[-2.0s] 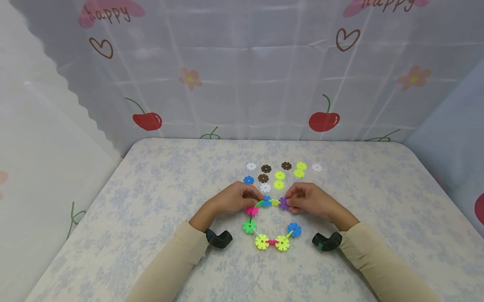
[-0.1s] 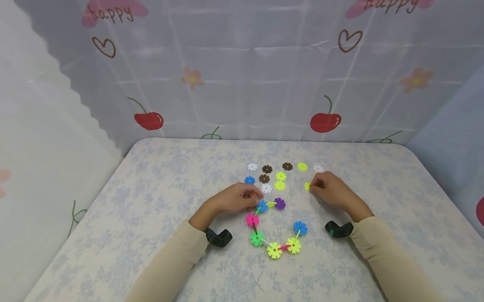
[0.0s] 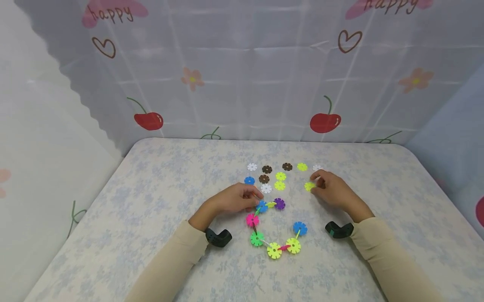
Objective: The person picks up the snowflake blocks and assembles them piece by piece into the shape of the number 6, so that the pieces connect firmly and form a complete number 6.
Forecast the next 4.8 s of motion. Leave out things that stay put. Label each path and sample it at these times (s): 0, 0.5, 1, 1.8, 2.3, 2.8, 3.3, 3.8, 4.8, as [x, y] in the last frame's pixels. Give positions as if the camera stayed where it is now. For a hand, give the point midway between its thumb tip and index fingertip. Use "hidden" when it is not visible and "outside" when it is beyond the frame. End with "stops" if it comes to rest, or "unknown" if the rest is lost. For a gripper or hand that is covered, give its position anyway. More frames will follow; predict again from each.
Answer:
yellow snowflake block: [309, 186] [298, 197] [288, 206] [283, 205] [282, 205] [279, 206] [277, 207] stops
right hand: [312, 187] [305, 197] [296, 207] [291, 207] [289, 208] [287, 208] [284, 210] [282, 209] [292, 189]

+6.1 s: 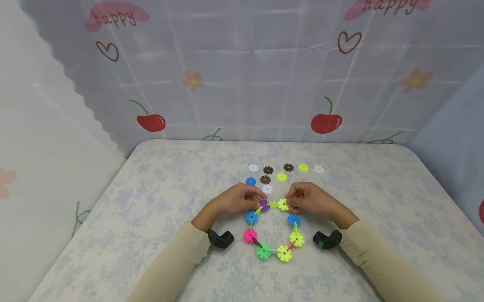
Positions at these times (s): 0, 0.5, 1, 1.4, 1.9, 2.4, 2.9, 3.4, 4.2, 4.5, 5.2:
yellow snowflake block: [274, 205] [272, 204] [271, 204] [271, 204] [270, 204] [263, 207] [262, 206] [262, 206] [262, 207] [262, 207] hidden
yellow snowflake block: [284, 204] [280, 203] [279, 203] [278, 202] [276, 202] [270, 205] stops
yellow snowflake block: [282, 177] [282, 177] [282, 177] [282, 177] [282, 177] [282, 177] [282, 176] [284, 182] [284, 204] [282, 207] [279, 207]
right hand: [289, 201] [286, 202] [284, 201] [284, 201] [282, 200] [281, 197] [286, 179] [288, 184] [291, 201] [289, 207] [285, 209]

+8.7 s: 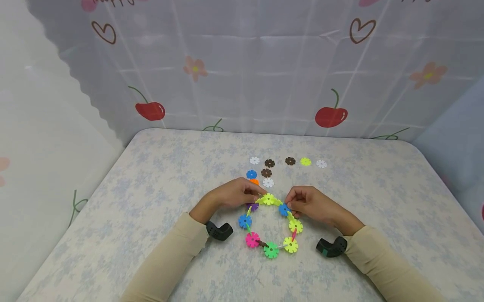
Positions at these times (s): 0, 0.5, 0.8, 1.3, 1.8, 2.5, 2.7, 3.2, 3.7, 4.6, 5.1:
multicolored snowflake block assembly: [271, 225] [270, 225] [270, 225] [273, 226] [276, 230] [277, 230] [277, 230] [278, 229] [276, 232] [281, 232] [282, 229]
yellow snowflake block: [269, 199] [267, 200] [267, 199] [267, 200] [266, 204] [266, 204] [265, 205] stops
left hand: [265, 197] [263, 199] [263, 197] [267, 197] [266, 201] [267, 201] [266, 202] [266, 202] [271, 206] stops

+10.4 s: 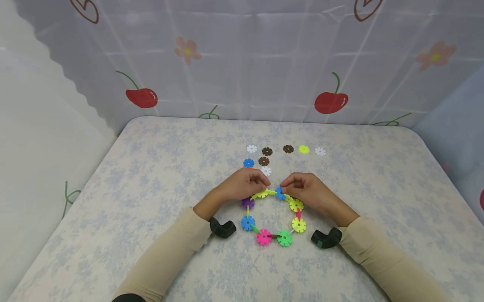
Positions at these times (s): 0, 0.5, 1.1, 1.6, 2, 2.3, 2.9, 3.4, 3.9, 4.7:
yellow snowflake block: [304, 149] [304, 149] [304, 149] [304, 149] [304, 151] [306, 154] [306, 160] [306, 169] [307, 172] [280, 189]
left hand: [269, 187] [269, 189] [267, 182] [259, 186] [259, 188] [260, 188] [260, 190] [260, 190] [263, 190] [267, 193]
right hand: [284, 189] [283, 189] [284, 188] [301, 163] [302, 154] [304, 157] [307, 159] [310, 168] [309, 169] [287, 189]

